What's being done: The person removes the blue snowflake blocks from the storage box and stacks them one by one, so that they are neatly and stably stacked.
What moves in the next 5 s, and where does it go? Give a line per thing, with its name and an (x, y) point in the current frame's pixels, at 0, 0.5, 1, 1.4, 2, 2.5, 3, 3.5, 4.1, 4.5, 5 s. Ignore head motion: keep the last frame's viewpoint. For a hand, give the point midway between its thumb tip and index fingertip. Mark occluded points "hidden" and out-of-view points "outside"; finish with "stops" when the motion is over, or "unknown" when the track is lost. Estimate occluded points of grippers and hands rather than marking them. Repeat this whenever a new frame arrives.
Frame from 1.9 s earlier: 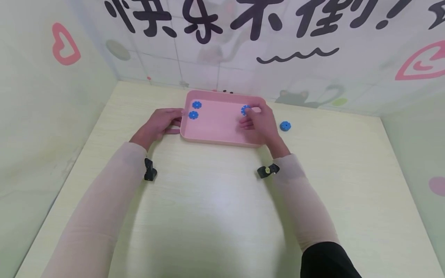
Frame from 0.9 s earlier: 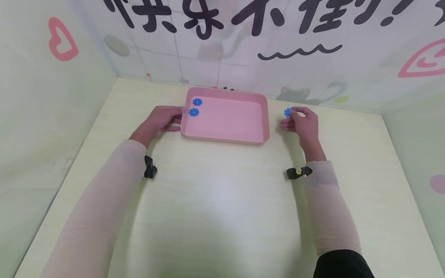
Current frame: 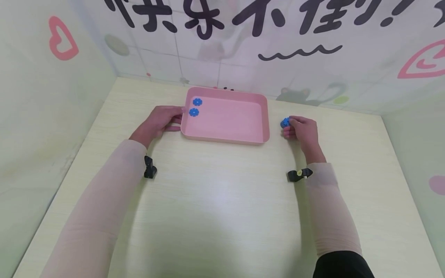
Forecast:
right hand: (292, 117) (291, 119) (292, 119) (295, 109) (262, 93) (239, 92) (222, 97) (208, 103) (197, 107) (194, 109) (196, 113)

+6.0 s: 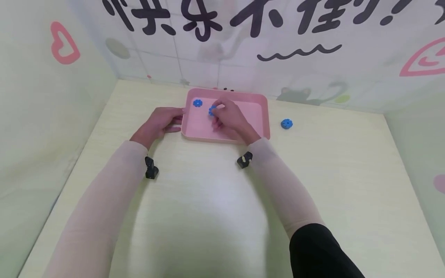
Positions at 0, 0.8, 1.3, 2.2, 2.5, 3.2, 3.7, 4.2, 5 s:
blue snowflake block: (213, 111) (254, 113) (276, 114) (288, 121) stops
right hand: (212, 109) (255, 110) (278, 111) (293, 116) (292, 117) (292, 119) (294, 115) (282, 101) (242, 97)

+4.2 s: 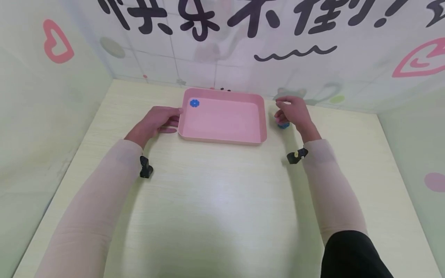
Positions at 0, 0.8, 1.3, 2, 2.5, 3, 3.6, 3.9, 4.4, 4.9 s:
blue snowflake block: (195, 103) (195, 103) (195, 103) (195, 103) (195, 103) (191, 107) (195, 113) (201, 115) (215, 115) (232, 112)
right hand: (279, 101) (239, 97) (218, 99) (198, 102) (196, 102) (190, 106) (195, 115) (200, 115) (214, 112) (232, 110)

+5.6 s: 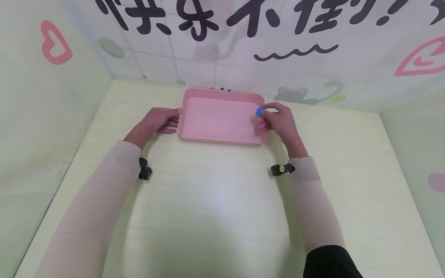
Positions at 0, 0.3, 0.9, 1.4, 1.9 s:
blue snowflake block: (260, 112) (274, 115) (286, 120) stops
right hand: (262, 109) (277, 112) (291, 115) stops

